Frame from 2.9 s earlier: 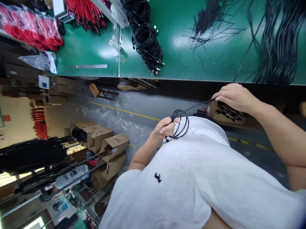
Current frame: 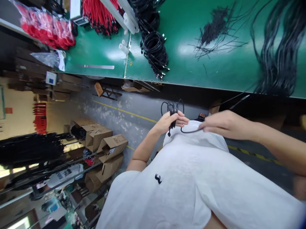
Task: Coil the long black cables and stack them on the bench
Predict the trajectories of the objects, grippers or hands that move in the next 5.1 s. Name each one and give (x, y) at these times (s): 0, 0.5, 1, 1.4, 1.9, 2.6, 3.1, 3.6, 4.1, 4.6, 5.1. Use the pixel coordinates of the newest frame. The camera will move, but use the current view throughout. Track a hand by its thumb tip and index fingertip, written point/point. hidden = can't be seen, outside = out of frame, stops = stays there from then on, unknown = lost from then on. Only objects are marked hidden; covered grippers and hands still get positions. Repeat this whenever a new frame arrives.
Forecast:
long black cable: (173, 111) (174, 116) (166, 109) (182, 119) (177, 126) (170, 112) (169, 97) (177, 83) (176, 81) (180, 79) (194, 84)
left hand: (180, 112)/(182, 116) (158, 107)/(166, 107) (176, 110)/(179, 113) (183, 122)/(186, 128) (175, 126)/(176, 130) (160, 105)/(161, 112) (156, 93)/(160, 97) (165, 77)/(173, 83) (171, 73)/(176, 76) (181, 69)/(182, 78) (190, 72)/(195, 88)
right hand: (203, 132)/(197, 132) (221, 104)/(221, 109) (206, 128)/(212, 129) (192, 116)/(190, 111) (180, 119)/(181, 120) (172, 109)/(178, 109) (169, 88)/(165, 88) (180, 84)/(182, 89) (181, 83)/(183, 84) (181, 85)/(184, 85) (196, 84)/(191, 86)

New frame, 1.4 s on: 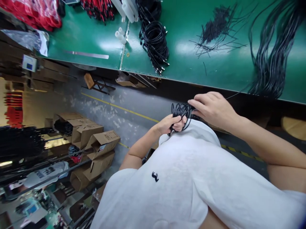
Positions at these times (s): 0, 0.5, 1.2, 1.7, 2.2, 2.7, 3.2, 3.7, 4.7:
long black cable: (182, 114) (176, 121) (169, 107) (168, 93) (177, 79) (176, 76) (180, 74) (194, 80) (200, 69)
left hand: (184, 117)/(185, 123) (175, 121)/(175, 126) (158, 100)/(160, 107) (155, 87)/(159, 91) (165, 70)/(174, 78) (172, 67)/(177, 71) (183, 63)/(183, 73) (192, 68)/(195, 84) (210, 67)/(209, 75)
right hand: (192, 112)/(190, 107) (179, 115)/(180, 117) (170, 105)/(176, 106) (169, 84)/(164, 83) (179, 81)/(181, 85) (180, 80)/(182, 80) (180, 81)/(183, 82) (195, 81)/(190, 82) (206, 71)/(203, 76)

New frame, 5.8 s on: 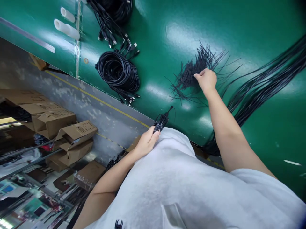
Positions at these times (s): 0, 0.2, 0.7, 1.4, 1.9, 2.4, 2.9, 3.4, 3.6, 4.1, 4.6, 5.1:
long black cable: (161, 121) (161, 120) (160, 127) (146, 133) (138, 148) (141, 130) (147, 119) (150, 111) (146, 120) (147, 114) (143, 133) (137, 88)
black twist tie: hidden (203, 74) (177, 134) (150, 131) hidden hidden hidden hidden hidden hidden hidden hidden
left hand: (158, 131)/(159, 135) (157, 128)/(159, 133) (161, 132)/(163, 133) (149, 131)/(153, 118) (147, 134)/(153, 121) (146, 126)/(153, 120) (151, 119)/(151, 112) (159, 127)/(163, 117) (154, 114)/(155, 108) (157, 114)/(159, 115) (140, 131)/(147, 128) (134, 87)/(139, 81)
right hand: (199, 73)/(199, 76) (202, 75)/(200, 77) (178, 135)/(178, 132) (150, 135)/(150, 132) (144, 139)/(149, 133) (147, 124)/(152, 122) (153, 116)/(157, 114) (157, 111)/(159, 109) (152, 115)/(155, 112) (155, 117)/(159, 122) (171, 124)/(179, 109) (158, 78)/(162, 86)

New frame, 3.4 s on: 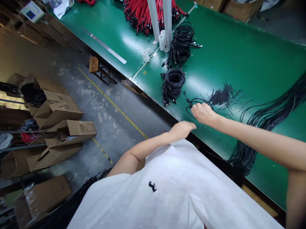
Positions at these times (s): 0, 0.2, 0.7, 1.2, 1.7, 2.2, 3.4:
long black cable: (195, 107) (187, 115) (194, 108) (210, 106) (196, 83) (174, 74) (177, 79)
left hand: (193, 125)/(197, 119) (189, 116)/(189, 112) (194, 115)/(193, 117) (194, 114)/(192, 118) (189, 89)/(191, 87) (167, 82)/(167, 78) (166, 73)/(171, 63)
right hand: (194, 112)/(194, 113) (191, 114)/(190, 114) (192, 116)/(194, 122) (214, 118)/(217, 112) (205, 88)/(205, 95) (181, 80)/(183, 81) (203, 162)/(203, 162)

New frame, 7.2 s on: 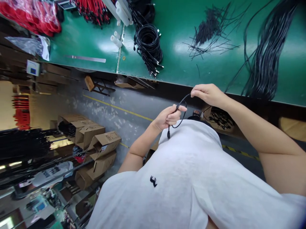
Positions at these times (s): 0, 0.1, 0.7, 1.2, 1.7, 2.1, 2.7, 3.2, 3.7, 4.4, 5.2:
long black cable: (179, 113) (174, 113) (164, 114) (175, 118) (150, 96) (180, 119) (179, 119) (168, 116) (167, 119) (165, 119) (163, 113)
left hand: (176, 104)/(183, 111) (171, 104)/(178, 109) (154, 105)/(166, 107) (181, 121)/(188, 129) (138, 99)/(149, 102) (178, 113)/(184, 128) (169, 110)/(175, 119) (174, 111)/(180, 117) (161, 107)/(165, 117) (159, 107)/(169, 116) (173, 108)/(179, 111)
right hand: (191, 93)/(191, 98) (196, 90)/(195, 95) (219, 99)/(214, 98) (182, 99)/(182, 102) (200, 121)/(196, 120) (193, 105)/(191, 110) (180, 110)/(172, 105) (197, 101)/(190, 98) (179, 104)/(174, 106) (191, 98)/(185, 100) (186, 127)/(188, 127)

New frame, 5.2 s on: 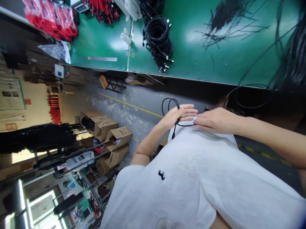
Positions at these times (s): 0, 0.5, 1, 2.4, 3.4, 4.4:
long black cable: (172, 111) (187, 115) (171, 108) (192, 111) (204, 103) (159, 94)
left hand: (183, 105)/(190, 109) (190, 115)/(193, 130) (184, 104)/(192, 107) (203, 118)/(206, 128) (219, 110)/(217, 122) (130, 90)/(139, 89)
right hand: (197, 125)/(198, 125) (200, 109)/(200, 112) unknown

